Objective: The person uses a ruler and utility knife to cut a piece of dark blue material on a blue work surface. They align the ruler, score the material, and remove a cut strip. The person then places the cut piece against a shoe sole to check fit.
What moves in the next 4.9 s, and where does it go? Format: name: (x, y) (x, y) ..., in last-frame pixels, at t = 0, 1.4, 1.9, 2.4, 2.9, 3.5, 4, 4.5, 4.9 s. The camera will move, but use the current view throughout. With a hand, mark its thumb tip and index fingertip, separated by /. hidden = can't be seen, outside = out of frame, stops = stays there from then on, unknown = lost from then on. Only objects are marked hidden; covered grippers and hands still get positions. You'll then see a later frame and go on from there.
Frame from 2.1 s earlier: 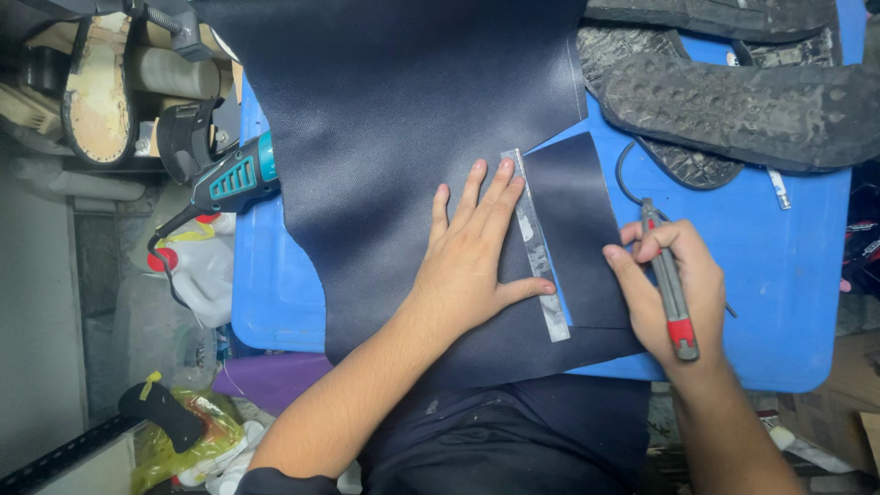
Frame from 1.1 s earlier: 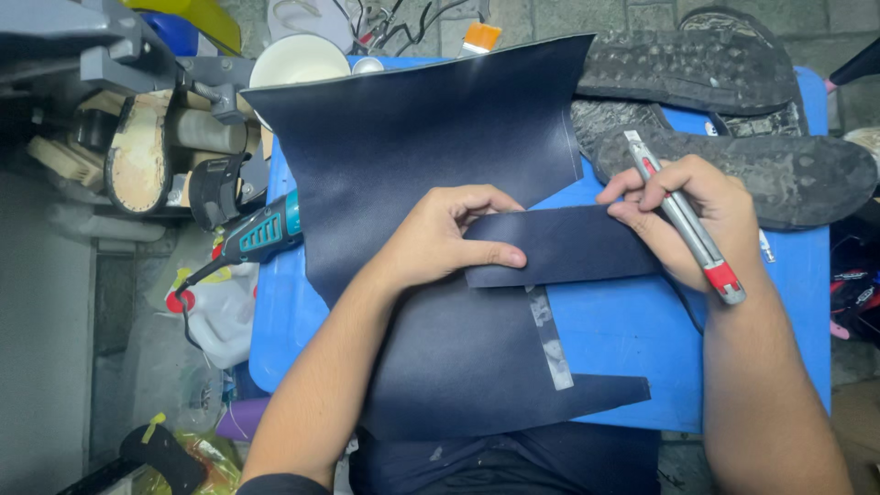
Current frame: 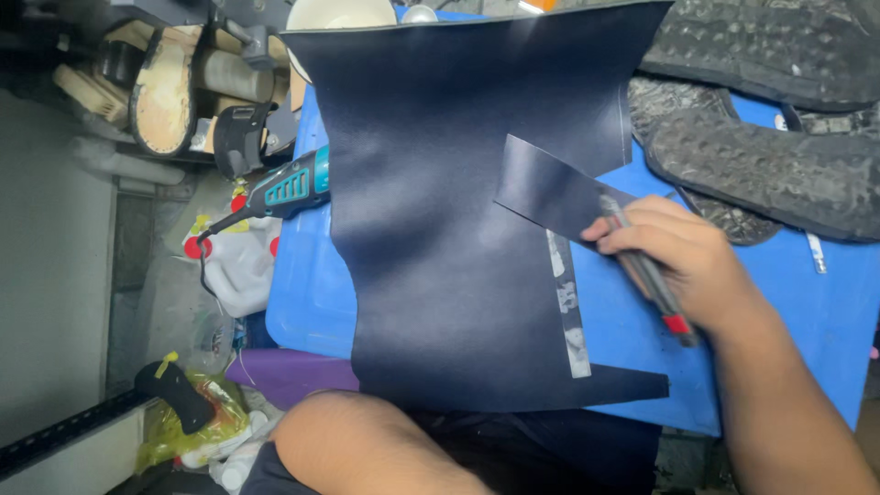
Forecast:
dark blue leather strip: (571, 199) outside (816, 210) (697, 253) (675, 273) (703, 230) (642, 217) (660, 210) (657, 214)
silver and red utility knife: (649, 272) (513, 371) stops
worn dark rubber shoe sole: (777, 176) (774, 201) (693, 220) (622, 210) (593, 231) (589, 221) (561, 212) (565, 222) (560, 222)
left hand: (536, 486)/(559, 468) (729, 225)/(739, 141) (611, 280)/(606, 181) (597, 269)/(586, 199) (597, 272)/(580, 180) (600, 278)/(562, 163) (577, 240)/(544, 182) (587, 249)/(553, 187) (593, 254)/(550, 178)
right hand: (611, 258)/(605, 244) outside (836, 193)/outside (685, 235)/(687, 209) (651, 266)/(684, 213) (799, 187)/(805, 146) (621, 255)/(656, 205) (633, 241)/(690, 209) (622, 249)/(675, 218)

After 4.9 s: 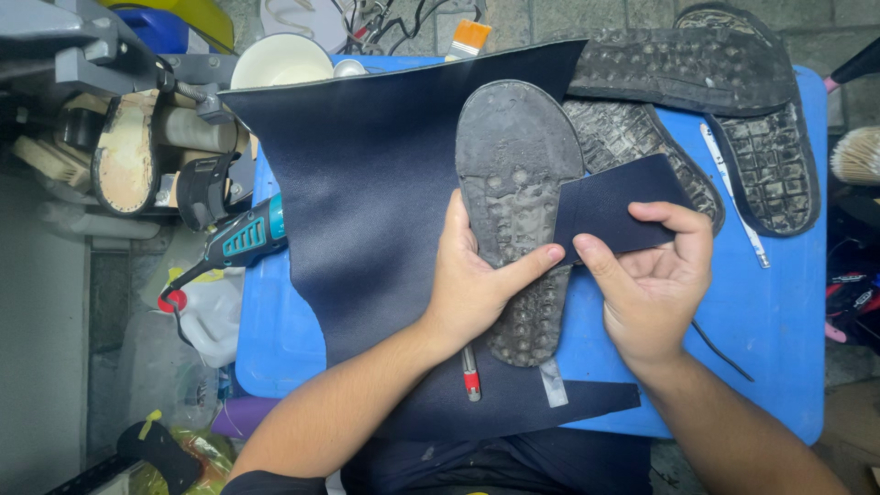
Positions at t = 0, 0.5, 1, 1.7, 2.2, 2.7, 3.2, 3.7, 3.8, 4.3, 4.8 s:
dark blue leather strip: (619, 206) (613, 221) (603, 265) (594, 288) (586, 286) (584, 282) (597, 278) (597, 269) (597, 269) (619, 269) (619, 284)
worn dark rubber shoe sole: (520, 223) (516, 223) (542, 246) (543, 250) (540, 251) (535, 251) (559, 229) (567, 227) (566, 230) (578, 310) (537, 320)
left hand: (558, 251)/(510, 178) (545, 257)/(508, 174) (559, 299)/(546, 200) (569, 288)/(521, 156) (565, 288)/(526, 186) (558, 296)/(523, 154) (580, 284)/(596, 239) (569, 269)/(601, 236) (568, 275)/(597, 237) (579, 287)/(610, 224) (560, 277)/(604, 236)
right hand: (590, 243)/(639, 209) (610, 231)/(639, 163) (611, 264)/(661, 231) (584, 261)/(629, 242) (589, 262)/(633, 230) (592, 258)/(627, 250) (608, 241)/(642, 241) (626, 249)/(639, 225) (625, 255)/(642, 225) (634, 267)/(669, 230) (615, 249)/(621, 228)

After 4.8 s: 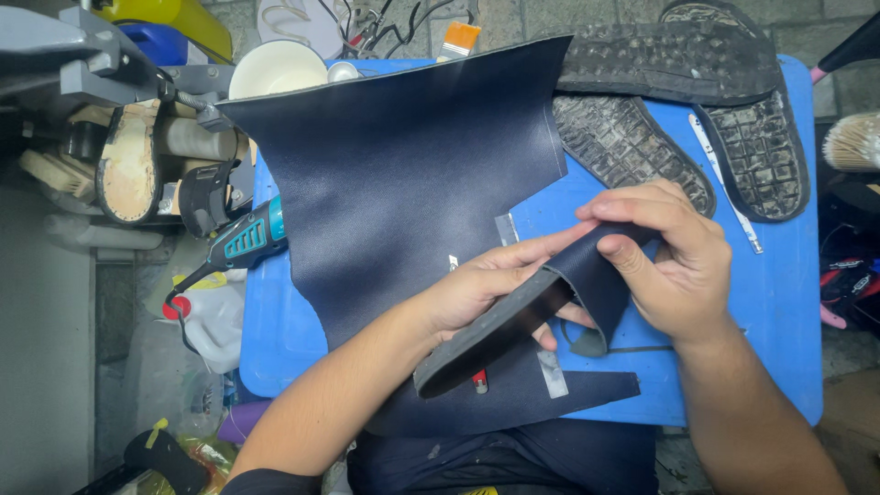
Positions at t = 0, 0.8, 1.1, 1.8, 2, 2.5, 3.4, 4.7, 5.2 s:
dark blue leather strip: (600, 275) (611, 249) (576, 270) (543, 266) (524, 265) (500, 216) (518, 210) (618, 188) (475, 223)
worn dark rubber shoe sole: (523, 313) (518, 287) (483, 244) (464, 215) (451, 210) (445, 195) (454, 196) (531, 147) (527, 174)
left hand: (543, 270)/(587, 230) (569, 317)/(584, 218) (537, 258)/(544, 230) (497, 220)/(499, 206) (478, 209)/(479, 196) (456, 190)/(457, 180) (464, 202)/(476, 193) (506, 219)/(484, 191) (479, 209)/(469, 177)
right hand: (592, 239)/(597, 219) (629, 204)/(616, 203) (605, 224)/(590, 225) (545, 279)/(546, 242) (535, 289)/(552, 250) (506, 317)/(501, 283) (508, 278)/(515, 281) (627, 217)/(663, 197) (563, 254)/(584, 231)

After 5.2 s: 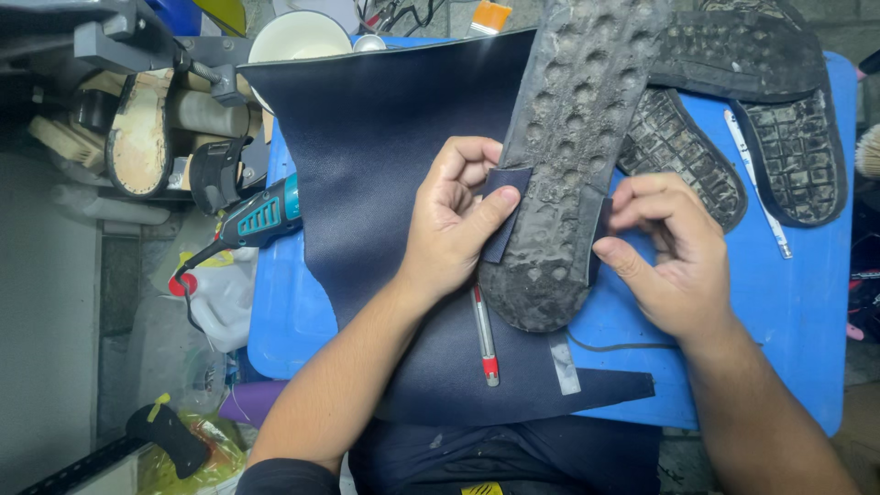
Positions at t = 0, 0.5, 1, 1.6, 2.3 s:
dark blue leather strip: (506, 206) (608, 243) (614, 251) (619, 266) (618, 264)
worn dark rubber shoe sole: (567, 158) (578, 166) (592, 171) (605, 189) (602, 181)
left hand: (514, 192)/(504, 157) (527, 203)/(528, 183) (540, 218)/(551, 196) (549, 259)/(566, 205) (550, 241)/(562, 204)
right hand: (596, 244)/(621, 221) (608, 251)/(633, 233) (590, 269)/(606, 238) (607, 295)/(626, 241) (609, 266)/(624, 236)

